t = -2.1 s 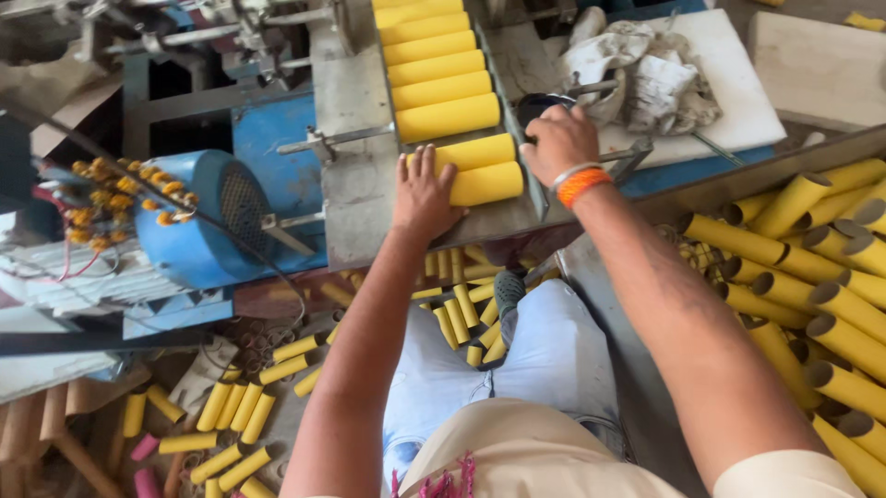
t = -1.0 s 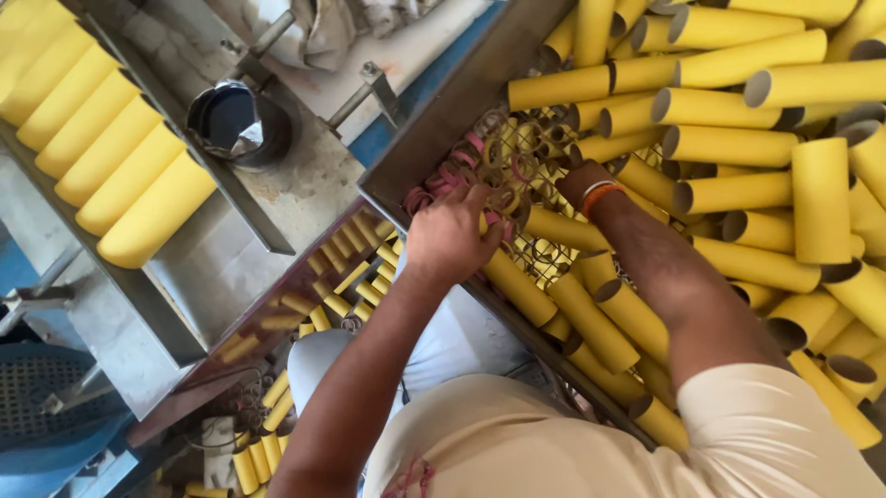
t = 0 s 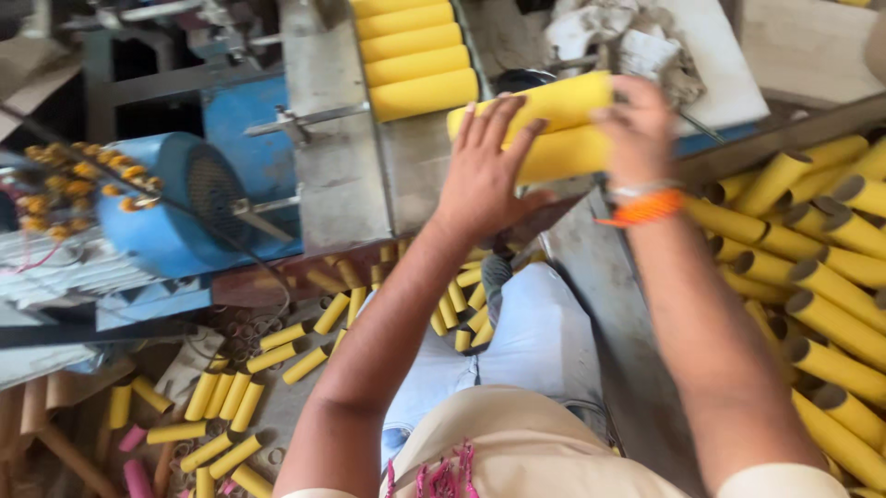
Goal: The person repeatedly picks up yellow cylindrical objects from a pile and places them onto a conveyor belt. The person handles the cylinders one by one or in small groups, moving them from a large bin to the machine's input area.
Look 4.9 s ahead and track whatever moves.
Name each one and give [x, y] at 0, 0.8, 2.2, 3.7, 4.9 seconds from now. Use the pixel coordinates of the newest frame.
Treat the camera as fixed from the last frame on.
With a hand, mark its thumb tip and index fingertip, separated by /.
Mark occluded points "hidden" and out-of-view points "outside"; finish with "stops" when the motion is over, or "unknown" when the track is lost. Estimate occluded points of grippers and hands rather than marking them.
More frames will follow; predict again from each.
pair of yellow cardboard tubes: [537, 129] [450, 152] [431, 84] stops
pair of yellow cardboard tubes: hidden hidden [703, 203] [419, 111] [419, 111]
pair of yellow cardboard tubes: hidden hidden hidden [649, 375] [461, 184]
left hand: [545, 199]/[537, 124] [517, 192]/[514, 143] [622, 263]/[604, 187] [672, 302]/[669, 270] [491, 225]/[482, 170]
right hand: [595, 116]/[613, 77] [758, 327]/[758, 323] [791, 202]/[806, 178] [680, 357]/[661, 333] [509, 156]/[511, 139]

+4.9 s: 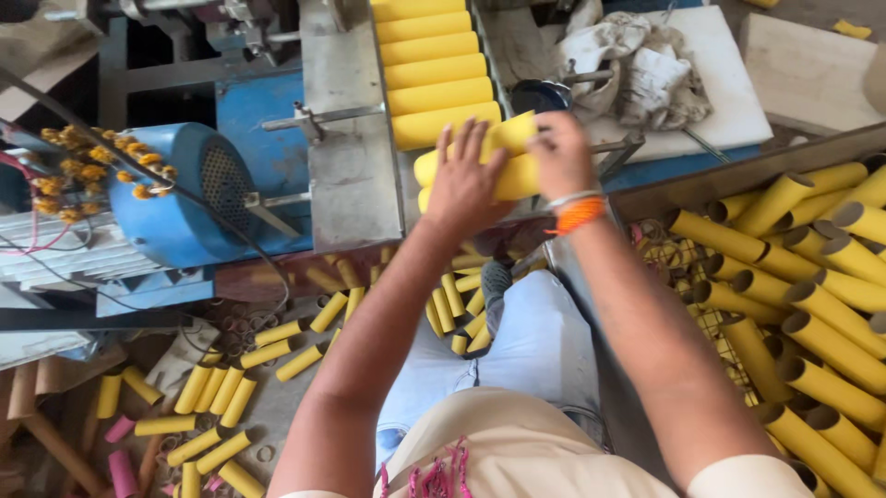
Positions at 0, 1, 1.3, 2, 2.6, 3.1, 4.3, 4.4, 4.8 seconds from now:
pair of yellow cardboard tubes: [485, 163] [448, 114] stops
pair of yellow cardboard tubes: hidden [644, 459] [645, 457] [668, 397] [532, 177] [474, 174] [450, 150] stops
pair of yellow cardboard tubes: hidden hidden hidden hidden hidden hidden [812, 364] [736, 319] [715, 244]
left hand: [512, 204]/[506, 149] [704, 328]/[719, 291] [712, 325]/[715, 302] [686, 324]/[697, 309] [544, 234]/[539, 173] [458, 223]/[445, 164] [714, 301]/[713, 286] [712, 299]/[716, 276] [653, 303]/[640, 222]
right hand: [531, 137]/[534, 120] [669, 403]/[678, 403] [644, 394]/[639, 365] [665, 383]/[652, 378] [588, 163]/[595, 136] [630, 207]/[637, 199] [745, 348]/[747, 339] [741, 337]/[735, 317] [781, 245]/[791, 222]

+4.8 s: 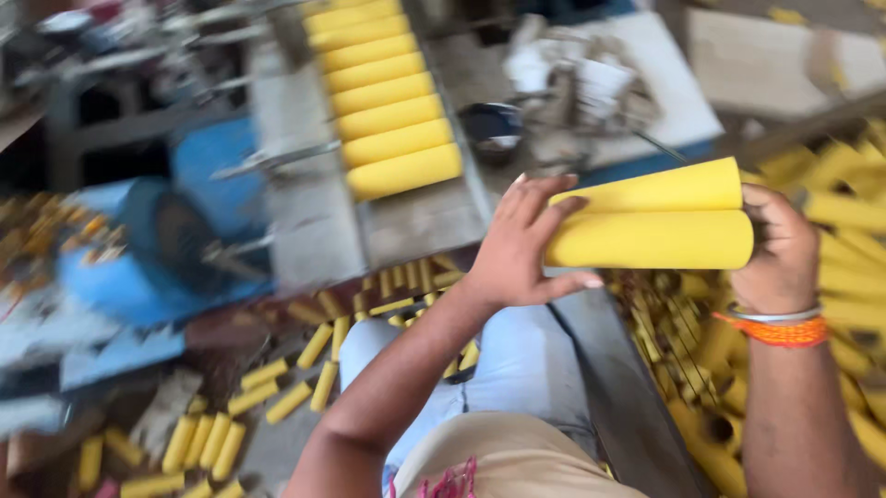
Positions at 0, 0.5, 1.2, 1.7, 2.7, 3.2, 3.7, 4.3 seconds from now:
pair of yellow cardboard tubes: [648, 217] [428, 217] [385, 169] stops
bunch of three yellow cardboard tubes: hidden hidden [799, 296] [787, 269] [687, 276] [446, 281] [399, 224] [379, 215]
left hand: [595, 280]/[575, 202] [435, 258]/[420, 207] [643, 308]/[653, 267] [662, 288]/[657, 271] [592, 307]/[580, 233] [405, 281]/[396, 257] [353, 231]/[346, 219] [307, 237]/[301, 227]
right hand: [713, 213]/[719, 190] [478, 199]/[472, 188] [617, 360]/[623, 347] [660, 280]/[675, 273] [767, 282]/[758, 267] [546, 236]/[532, 226] [476, 209]/[471, 187] [466, 209]/[471, 185]

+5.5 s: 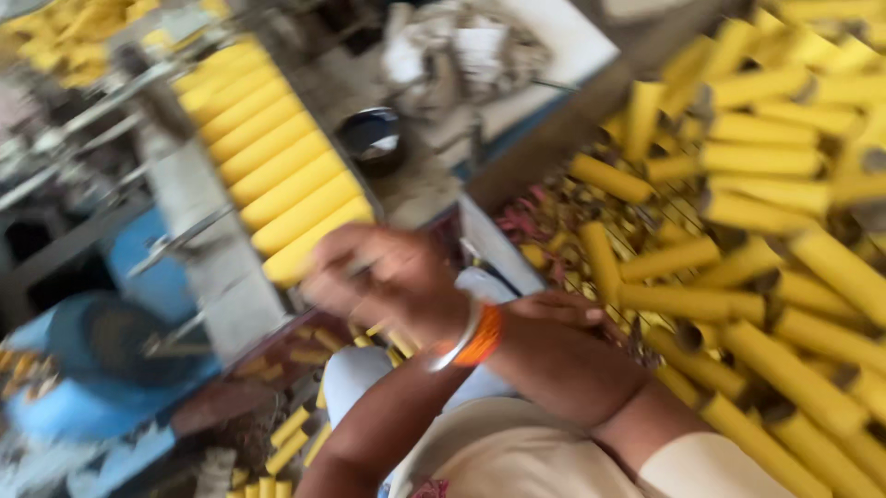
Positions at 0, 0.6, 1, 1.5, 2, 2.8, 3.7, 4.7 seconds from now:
pair of yellow cardboard tubes: hidden [748, 267] [748, 267] [696, 252] [558, 172] [325, 239] [226, 165] [226, 165]
pair of yellow cardboard tubes: hidden hidden hidden hidden hidden hidden [712, 296] [346, 235]
left hand: [516, 282]/[521, 259] [587, 270]/[584, 257] [592, 259]/[583, 242] [593, 246]/[585, 237] [546, 239]/[526, 205] [357, 275]/[319, 239] [590, 258]/[580, 234] [388, 270]/[346, 226]
right hand: [342, 276]/[326, 257] [614, 224]/[618, 209] [689, 284]/[724, 279] [693, 257]/[709, 237] [689, 150]/[696, 127] [456, 169]/[456, 145] [728, 313]/[761, 295] [411, 184]/[403, 156]

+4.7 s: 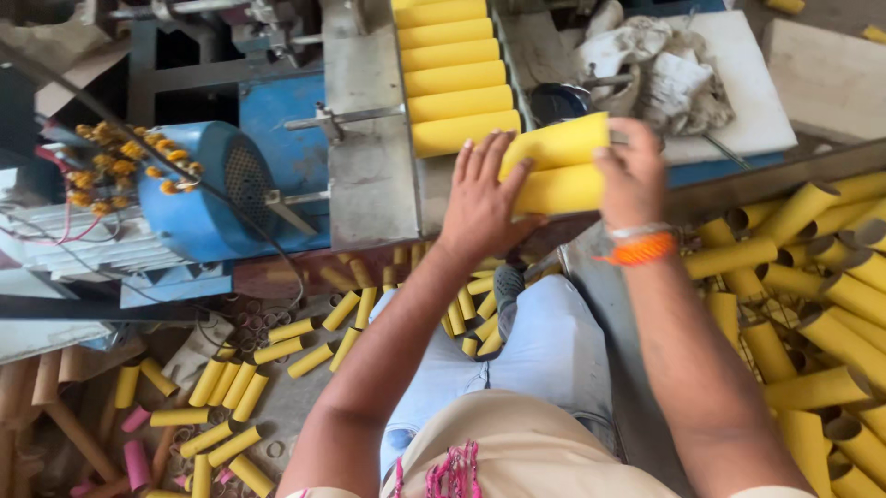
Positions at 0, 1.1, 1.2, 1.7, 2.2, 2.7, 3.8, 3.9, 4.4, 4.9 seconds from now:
pair of yellow cardboard tubes: [556, 166] [469, 113] stops
pair of yellow cardboard tubes: hidden hidden hidden hidden hidden hidden [811, 230] [792, 208] [494, 162] [470, 102]
left hand: [539, 220]/[530, 160] [660, 279]/[667, 238] [653, 274]/[659, 237] [654, 261]/[644, 236] [663, 281]/[655, 254] [665, 274]/[654, 245] [707, 246]/[694, 190] [680, 240]/[661, 165] [484, 207]/[466, 157] [563, 213]/[566, 159]
right hand: [597, 153]/[608, 123] [731, 361]/[739, 355] [732, 370]/[740, 364] [718, 366]/[729, 357] [715, 361]/[732, 351] [738, 322]/[763, 306] [882, 246]/outside [878, 212]/outside [527, 145]/[535, 124] [741, 280]/[748, 276]

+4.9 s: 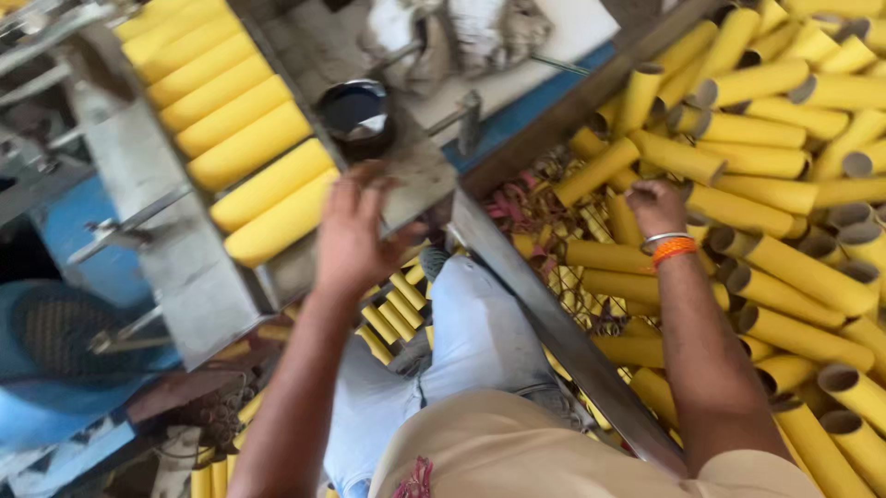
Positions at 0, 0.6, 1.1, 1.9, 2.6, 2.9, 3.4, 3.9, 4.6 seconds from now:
pair of yellow cardboard tubes: [602, 166] [579, 174] [643, 173] [365, 192] [298, 222] [267, 180] stops
pair of yellow cardboard tubes: [616, 271] [616, 271] [616, 271] [616, 271] [616, 271] [616, 271] [591, 271] [588, 298] [458, 174]
left hand: [415, 232]/[389, 181] [559, 216]/[541, 195] [561, 223]/[539, 206] [397, 251]/[351, 204] [343, 253]/[304, 203] [548, 250]/[540, 206] [564, 231]/[554, 210] [567, 233]/[547, 222] [451, 270]/[378, 188]
right hand: [625, 191]/[630, 183] [595, 164]/[615, 131] [682, 179]/[709, 164] [405, 154]/[399, 128] [603, 209]/[609, 195] [626, 254]/[638, 233] [576, 234]/[575, 224] [552, 269]/[547, 257] [568, 96]/[564, 86]

